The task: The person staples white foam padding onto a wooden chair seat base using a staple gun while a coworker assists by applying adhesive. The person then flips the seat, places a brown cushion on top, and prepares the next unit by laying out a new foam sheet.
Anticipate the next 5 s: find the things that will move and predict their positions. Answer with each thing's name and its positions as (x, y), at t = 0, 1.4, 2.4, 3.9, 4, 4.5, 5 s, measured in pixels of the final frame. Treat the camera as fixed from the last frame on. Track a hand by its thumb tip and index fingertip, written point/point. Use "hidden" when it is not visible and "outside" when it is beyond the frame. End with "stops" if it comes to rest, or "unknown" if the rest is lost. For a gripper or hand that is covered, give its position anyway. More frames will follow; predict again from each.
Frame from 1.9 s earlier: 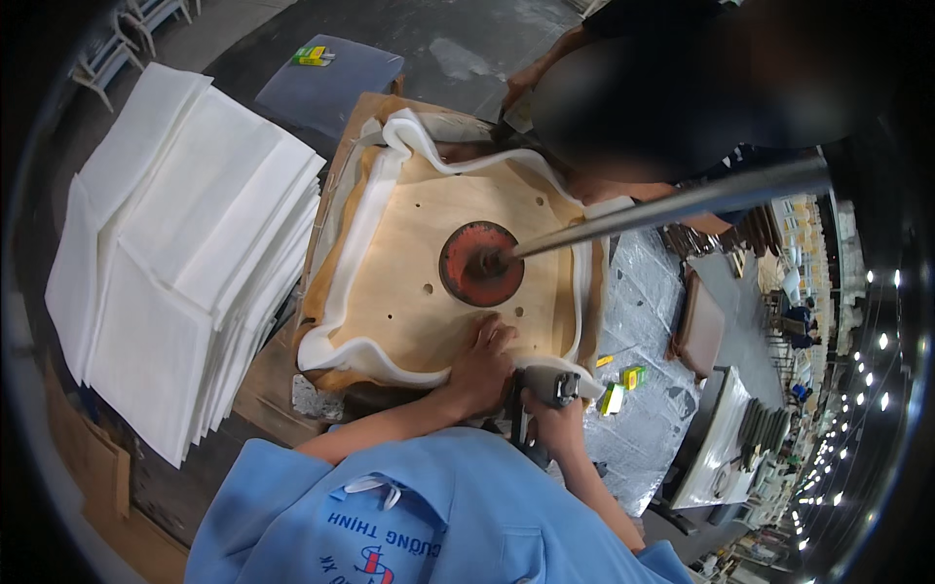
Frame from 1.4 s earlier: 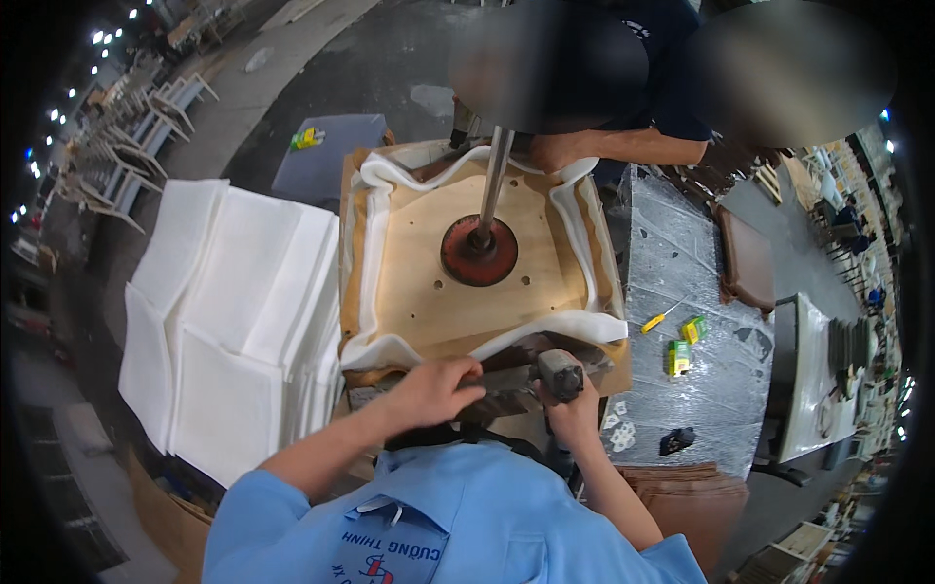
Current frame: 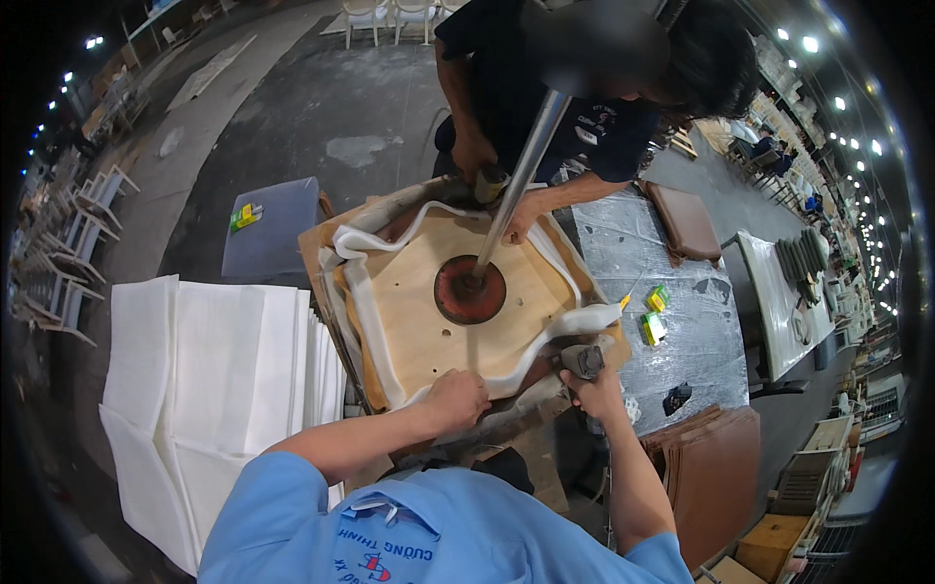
grey pneumatic staple gun: (580, 364) (521, 400) (585, 396) (575, 350) (574, 352) (571, 347) (565, 355)
left hand: (488, 407)/(477, 404) (488, 388)/(483, 391) (541, 368)/(528, 360) (538, 361)/(531, 356) (539, 362)/(533, 358) (539, 367)/(529, 361) (533, 367)/(527, 362)
right hand: (563, 374)/(572, 360) (501, 411)/(510, 402) (562, 401)/(569, 394) (562, 365)/(564, 354) (561, 366)/(562, 356) (556, 362)/(562, 353) (548, 371)/(554, 359)

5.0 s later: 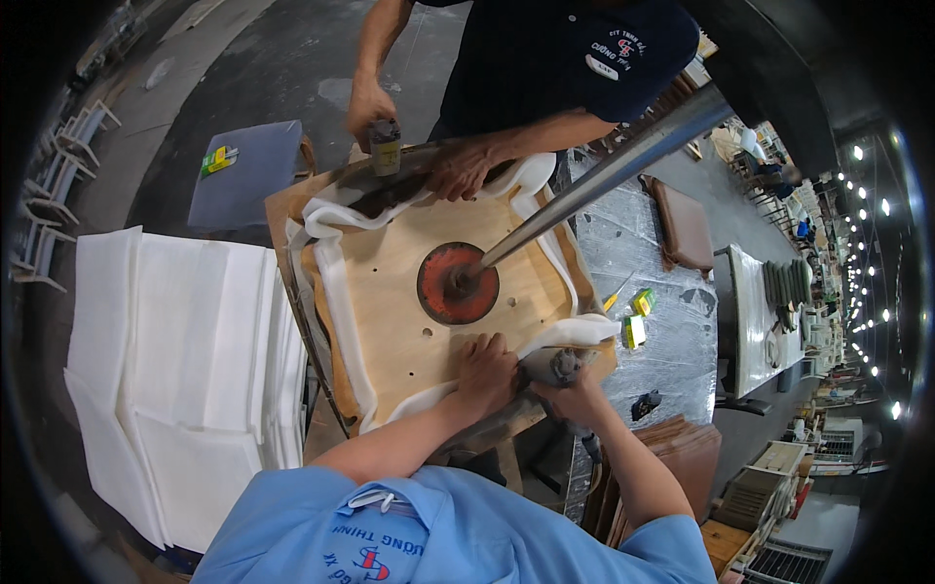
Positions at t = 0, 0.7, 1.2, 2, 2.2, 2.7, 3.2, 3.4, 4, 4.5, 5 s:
grey pneumatic staple gun: (554, 369) (552, 378) (557, 376) (546, 383) (542, 382) (548, 387) (538, 382) (548, 382) (533, 388) (530, 398) (534, 397)
left hand: (516, 373)/(511, 366) (514, 376)/(507, 371) (506, 387)/(494, 376) (507, 380)/(500, 378) (507, 380)/(499, 378) (502, 380)/(495, 372) (498, 383)/(491, 376) (498, 387)/(490, 378) (491, 386)/(487, 381) (491, 379)/(488, 376) (483, 383)/(483, 378)
right hand: (534, 385)/(541, 371) (535, 395)/(539, 380) (540, 390)/(545, 376) (531, 399)/(535, 384) (527, 399)/(532, 383) (530, 402)/(533, 387) (521, 397)/(526, 389) (525, 397)/(529, 390) (515, 403)/(521, 393) (512, 413)/(516, 398) (512, 412)/(516, 399)

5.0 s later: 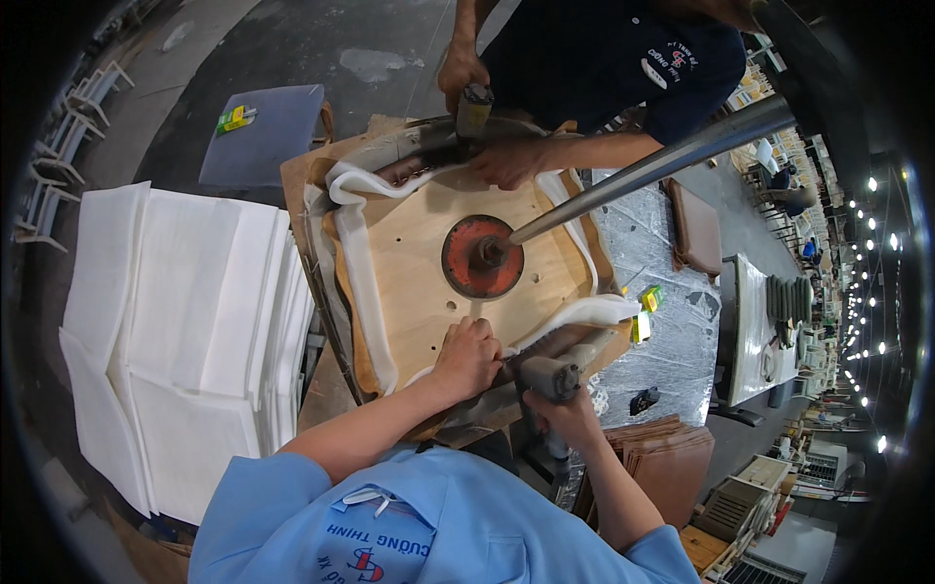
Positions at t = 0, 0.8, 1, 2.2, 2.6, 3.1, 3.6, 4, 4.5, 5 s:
grey pneumatic staple gun: (548, 381) (531, 383) (536, 384) (544, 455) (556, 479) (565, 462) (537, 423) (526, 378) (513, 365) (512, 365)
left hand: (496, 363)/(496, 358) (473, 342)/(478, 337) (473, 346)/(477, 342) (503, 410)/(525, 368) (508, 401)/(528, 358) (479, 440)/(475, 434) (402, 438)/(405, 440) (362, 442)/(372, 442) (364, 431)/(368, 425) (384, 402)/(377, 394)
right hand: (526, 395)/(529, 382) (509, 395)/(515, 385) (512, 393)/(519, 387) (517, 465)/(548, 435) (531, 484)/(557, 454) (544, 467)/(561, 443) (527, 426)/(535, 397) (507, 383)/(507, 372) (482, 372)/(489, 348) (486, 372)/(499, 344)

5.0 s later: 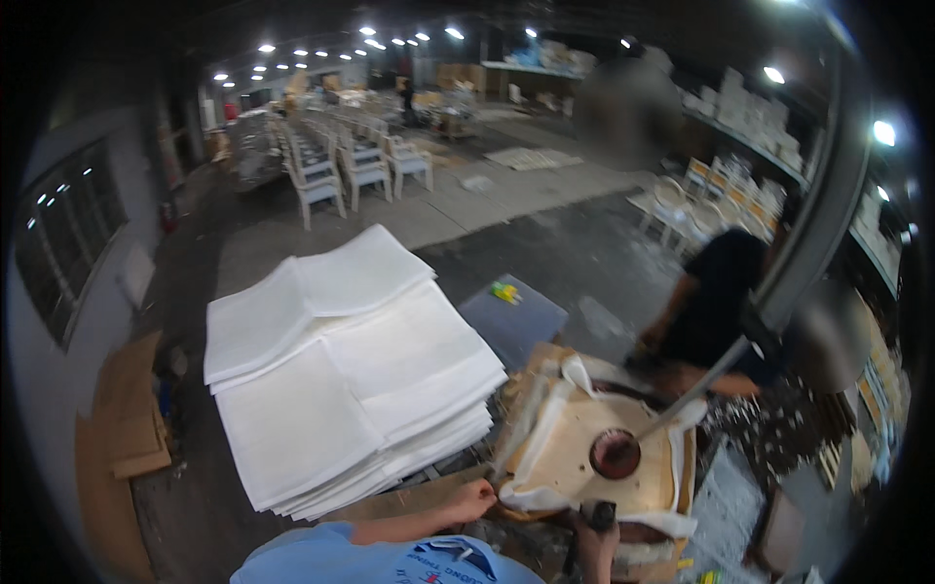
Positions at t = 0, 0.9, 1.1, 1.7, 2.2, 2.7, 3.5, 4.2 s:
grey pneumatic staple gun: (595, 517) (653, 534) (654, 568) (638, 578) (661, 508) (643, 506) stops
left hand: (499, 494)/(494, 492) (519, 512)/(519, 507) (520, 513)/(535, 499) (542, 532)/(548, 522) (549, 538)/(550, 556) (575, 531)/(582, 558) (580, 535)/(573, 565) (584, 534)/(579, 564)
right hand: (576, 513)/(592, 508) (641, 536)/(669, 523) (634, 563)/(653, 556) (618, 574)/(650, 561) (640, 508)/(647, 477) (594, 557)/(606, 544) (609, 558)/(613, 557) (626, 559)/(613, 558)

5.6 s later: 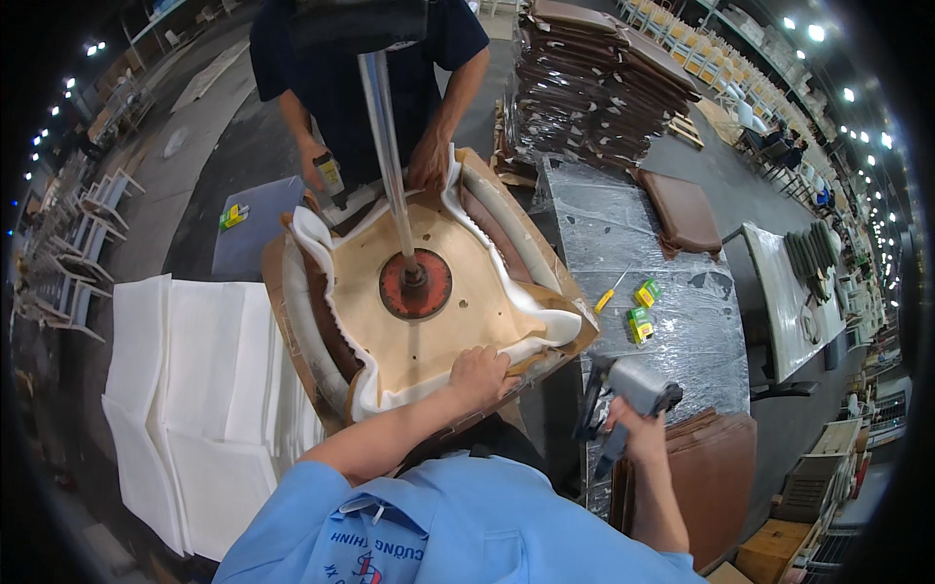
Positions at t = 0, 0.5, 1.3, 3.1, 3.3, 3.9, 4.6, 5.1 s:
grey pneumatic staple gun: (628, 391) (572, 392) (535, 343) (535, 347) (528, 342) (529, 340) (535, 364) (530, 363)
left hand: (516, 381)/(501, 366) (511, 364)/(499, 361) (512, 358)/(502, 355) (506, 353)/(499, 353) (505, 354)/(500, 352) (508, 349)/(504, 348) (455, 394)/(445, 391) (450, 398)/(440, 389)
right hand: (609, 401)/(615, 386) (550, 408)/(557, 392) (524, 360)/(533, 356) (525, 361)/(533, 359) (520, 355)/(528, 354) (518, 353)/(528, 352) (522, 386)/(529, 359) (518, 380)/(528, 360)

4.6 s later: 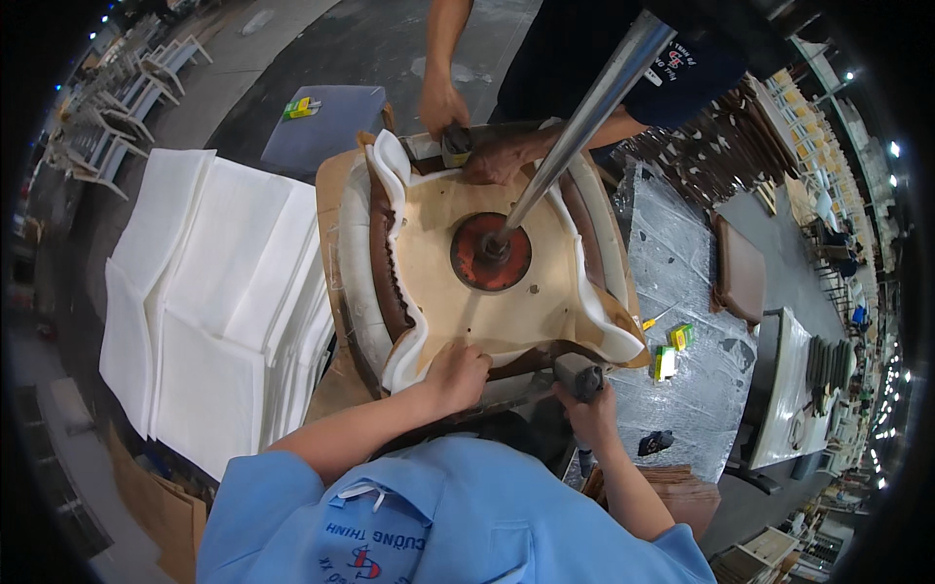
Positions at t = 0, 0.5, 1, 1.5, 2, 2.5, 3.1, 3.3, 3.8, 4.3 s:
grey pneumatic staple gun: (577, 378) (574, 375) (581, 381) (534, 376) (529, 368) (525, 366) (527, 379) (575, 397) (586, 358) (584, 350)
left hand: (487, 376)/(478, 369) (480, 378)/(473, 364) (494, 375)/(488, 369) (497, 366)/(490, 364) (491, 370)/(487, 363) (492, 366)/(489, 365) (489, 361)/(482, 358) (521, 353)/(514, 339) (549, 353)/(541, 342) (552, 347)/(548, 341)
right hand: (555, 393)/(569, 368) (554, 386)/(568, 368) (557, 389)/(569, 377) (511, 385)/(518, 388) (508, 375)/(516, 388) (501, 374)/(507, 383) (500, 385)/(515, 379) (547, 398)/(555, 393) (566, 366)/(570, 369) (564, 357)/(570, 361)

